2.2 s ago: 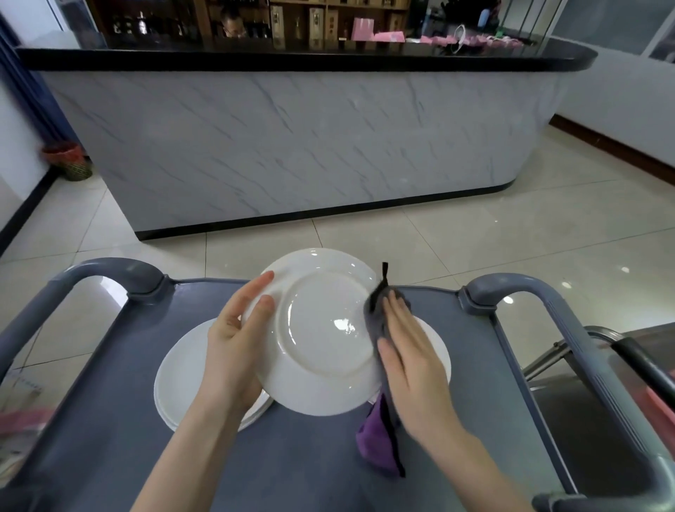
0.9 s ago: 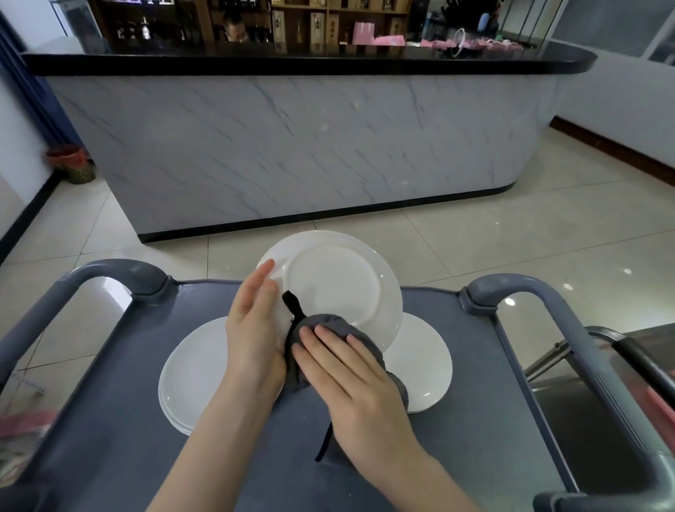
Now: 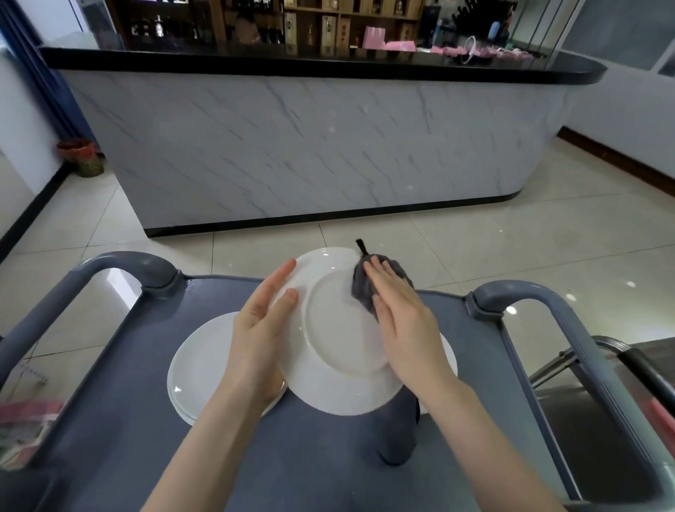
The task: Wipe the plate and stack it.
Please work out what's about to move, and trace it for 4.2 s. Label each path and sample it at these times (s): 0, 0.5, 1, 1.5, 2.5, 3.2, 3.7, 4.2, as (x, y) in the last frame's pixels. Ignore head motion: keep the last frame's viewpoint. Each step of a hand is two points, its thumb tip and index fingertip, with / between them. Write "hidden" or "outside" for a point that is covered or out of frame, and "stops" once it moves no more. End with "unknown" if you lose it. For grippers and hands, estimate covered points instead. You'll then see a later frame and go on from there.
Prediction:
round white plate: (343, 330) (337, 348) (393, 340) (431, 337) (438, 332) (411, 348) (409, 353) (411, 355)
dark gray and purple cloth: (390, 354) (400, 360) (420, 386) (471, 472) (471, 450) (450, 456) (448, 459) (401, 435)
left hand: (294, 289)/(297, 262) (287, 305)/(285, 279) (340, 302)/(339, 279) (372, 302)/(371, 285) (372, 319)/(374, 314) (355, 350)/(362, 345) (351, 357)/(353, 366) (278, 345)/(285, 336)
right hand: (381, 296)/(366, 261) (399, 319)/(381, 290) (438, 365)/(418, 333) (500, 408)/(491, 360) (470, 347)/(483, 375) (449, 367)/(451, 368) (449, 370)/(450, 365) (357, 365)/(358, 353)

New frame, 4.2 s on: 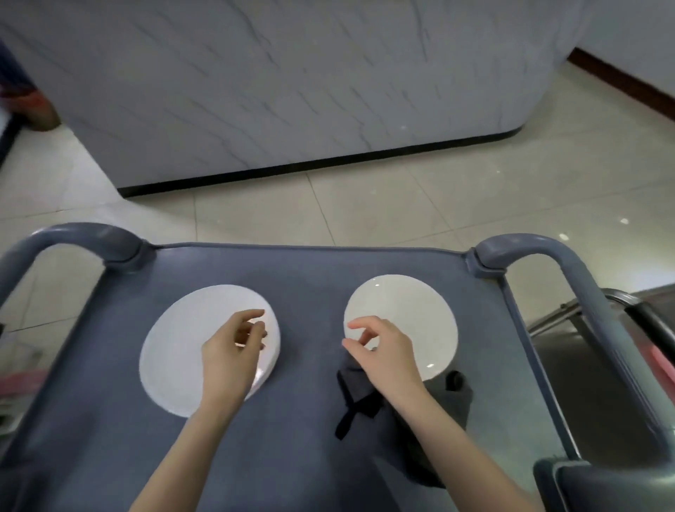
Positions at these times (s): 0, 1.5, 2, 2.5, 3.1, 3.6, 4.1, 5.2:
round white plate: (208, 349) (254, 317) (341, 316) (357, 310) (347, 309) (333, 309) (325, 311) (353, 343)
dark gray and purple cloth: (395, 414) (338, 420) (405, 360) (366, 349) (365, 333) (352, 358) (385, 393) (406, 361)
left hand: (256, 325)/(264, 314) (192, 304)/(182, 285) (269, 287)/(272, 257) (278, 279)/(293, 252) (266, 278)/(281, 253) (250, 274)/(264, 251) (243, 280)/(258, 257) (274, 286)/(295, 264)
right hand: (346, 341)/(347, 327) (315, 320)/(323, 307) (384, 275)/(390, 239) (315, 341)/(296, 307) (303, 319)/(284, 284) (322, 364)/(295, 329) (362, 348)/(345, 309) (355, 266)/(343, 226)

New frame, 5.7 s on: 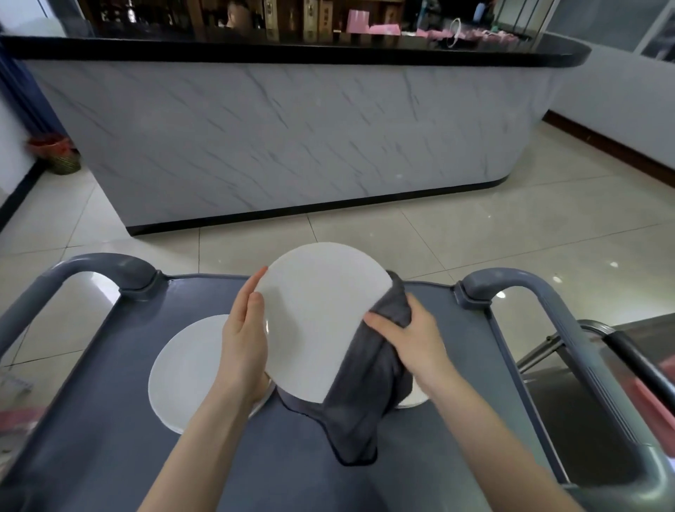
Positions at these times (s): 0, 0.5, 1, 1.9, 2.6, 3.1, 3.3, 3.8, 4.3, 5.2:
round white plate: (327, 322) (329, 324) (343, 340) (353, 313) (342, 330) (358, 349) (353, 327) (354, 366) (356, 325) (360, 362)
dark gray and purple cloth: (369, 375) (372, 412) (425, 367) (379, 393) (394, 389) (427, 378) (405, 400) (430, 378) (388, 378) (430, 372)
left hand: (257, 289)/(270, 265) (258, 292)/(272, 271) (278, 281)/(296, 265) (302, 304)/(303, 298) (292, 297)/(298, 287) (320, 298)/(330, 287) (306, 294)/(311, 282) (347, 297)/(356, 292) (304, 288)/(315, 289) (338, 293)/(352, 292)
right hand: (365, 314)/(379, 300) (372, 328)/(380, 323) (376, 287)/(385, 278) (402, 303)/(404, 301) (389, 315)/(394, 307) (387, 298)/(393, 283) (399, 323)/(407, 319) (386, 318)/(384, 297) (403, 314)/(408, 309) (383, 304)/(387, 289)

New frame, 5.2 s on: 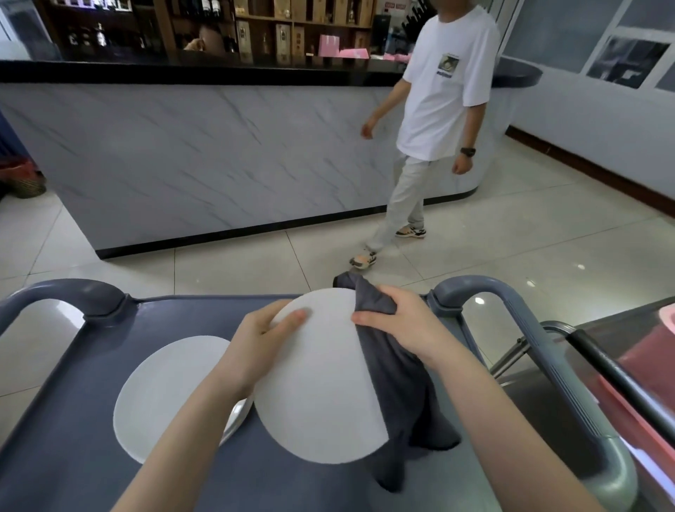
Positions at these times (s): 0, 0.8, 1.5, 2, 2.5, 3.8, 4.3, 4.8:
round white plate: (329, 375) (314, 374) (310, 385) (320, 347) (322, 335) (323, 351) (323, 369) (309, 342)
dark gray and purple cloth: (398, 380) (394, 393) (388, 405) (360, 393) (349, 403) (393, 375) (389, 379) (355, 379)
left hand: (305, 307)/(319, 306) (305, 294)/(308, 298) (306, 306)/(312, 312) (258, 304)/(273, 300) (270, 307)/(279, 305) (287, 284)/(295, 289) (315, 310)/(315, 308) (289, 295)/(296, 313)
right hand: (350, 316)/(353, 301) (345, 320)/(345, 302) (339, 332)/(337, 314) (359, 320)/(361, 310) (369, 317)/(369, 313) (360, 304)/(361, 294) (350, 314)/(351, 306) (360, 354)/(341, 338)

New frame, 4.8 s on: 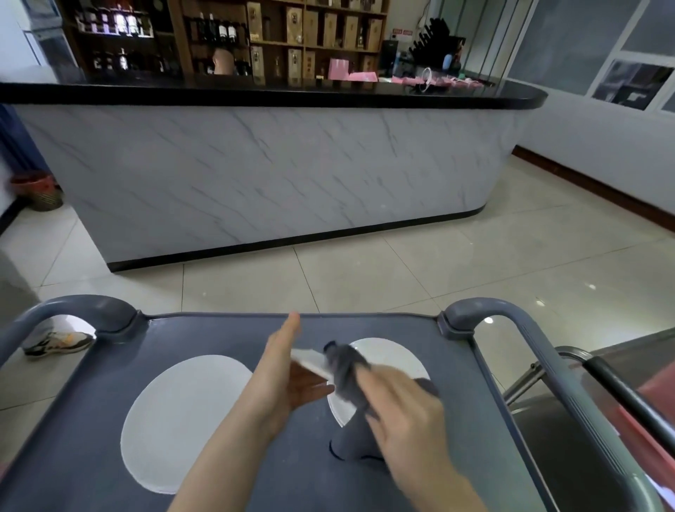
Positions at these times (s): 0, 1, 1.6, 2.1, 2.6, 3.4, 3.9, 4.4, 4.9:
round white plate: (322, 366) (338, 356) (348, 357) (349, 364) (348, 380) (352, 339) (351, 332) (344, 349) (343, 356)
dark gray and purple cloth: (369, 406) (361, 408) (360, 416) (384, 405) (393, 392) (358, 399) (362, 385) (386, 398) (364, 365)
left hand: (302, 317)/(308, 336) (283, 324)/(288, 304) (293, 325)/(301, 303) (304, 320)/(313, 293) (313, 325)/(316, 293) (296, 318)/(313, 308) (310, 298)/(322, 310) (295, 315)/(305, 307) (288, 306)/(320, 302)
right hand: (374, 380)/(354, 363) (360, 380)/(362, 343) (368, 378)/(376, 336) (395, 334)/(400, 294) (391, 329)/(390, 292) (334, 411)/(331, 369) (341, 414)/(335, 369) (394, 352)/(400, 310) (307, 369)/(292, 330)

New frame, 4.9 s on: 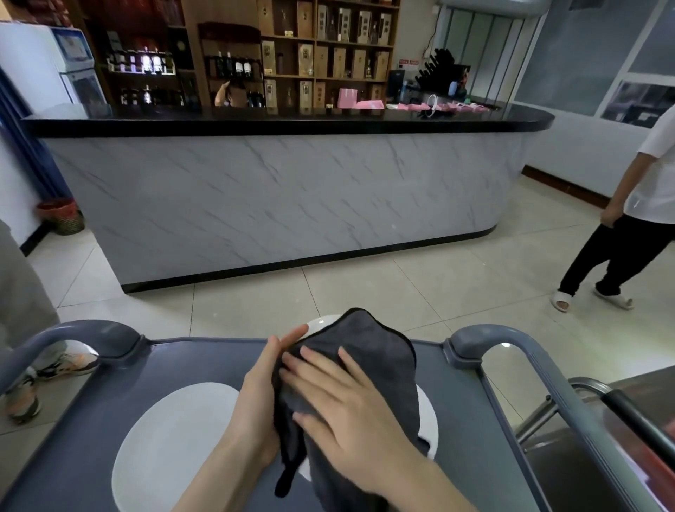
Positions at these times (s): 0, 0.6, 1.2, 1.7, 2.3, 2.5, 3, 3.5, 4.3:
round white plate: (335, 391) (338, 377) (359, 365) (420, 384) (416, 396) (403, 400) (385, 413) (385, 418) (372, 421)
dark gray and purple cloth: (356, 401) (353, 415) (394, 511) (470, 509) (472, 497) (465, 495) outside outside (354, 511)
left hand: (280, 338)/(313, 333) (299, 349)/(310, 330) (305, 333)/(311, 320) (374, 337)/(384, 343) (354, 377)/(357, 384) (346, 387)/(352, 379) (332, 411)/(339, 394) (320, 429)/(342, 417) (205, 414)/(212, 397)
right hand: (297, 405)/(283, 363) (306, 423)/(301, 375) (424, 455)/(412, 441) (488, 410)/(487, 383) (463, 396)/(468, 406) (455, 403)/(462, 400) (428, 435)/(424, 400) (430, 442)/(421, 408) (309, 430)/(308, 425)

